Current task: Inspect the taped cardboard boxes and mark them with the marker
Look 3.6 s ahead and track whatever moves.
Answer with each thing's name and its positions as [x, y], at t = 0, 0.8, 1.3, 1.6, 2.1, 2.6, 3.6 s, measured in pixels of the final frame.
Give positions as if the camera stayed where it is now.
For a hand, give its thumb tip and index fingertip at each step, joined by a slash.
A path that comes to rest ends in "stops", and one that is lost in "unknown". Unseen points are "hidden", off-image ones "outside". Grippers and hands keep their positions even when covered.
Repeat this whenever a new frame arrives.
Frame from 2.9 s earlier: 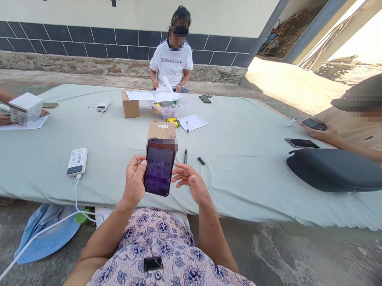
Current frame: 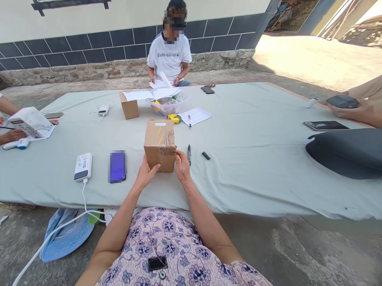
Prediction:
taped brown cardboard box: [160, 145] [154, 144] [162, 147] [169, 147] [165, 144] [150, 143] [153, 142]
left hand: [161, 164]/[152, 150] [157, 161]/[139, 146] [158, 166]/[145, 147] [156, 169]/[152, 151] [155, 166]/[148, 149] [150, 159]/[136, 145] [150, 165]/[140, 146]
right hand: [177, 155]/[173, 151] [169, 168]/[169, 150] [171, 163]/[176, 146] [187, 160]/[184, 145] [172, 160]/[174, 148] [160, 171]/[164, 154] [162, 169]/[166, 153]

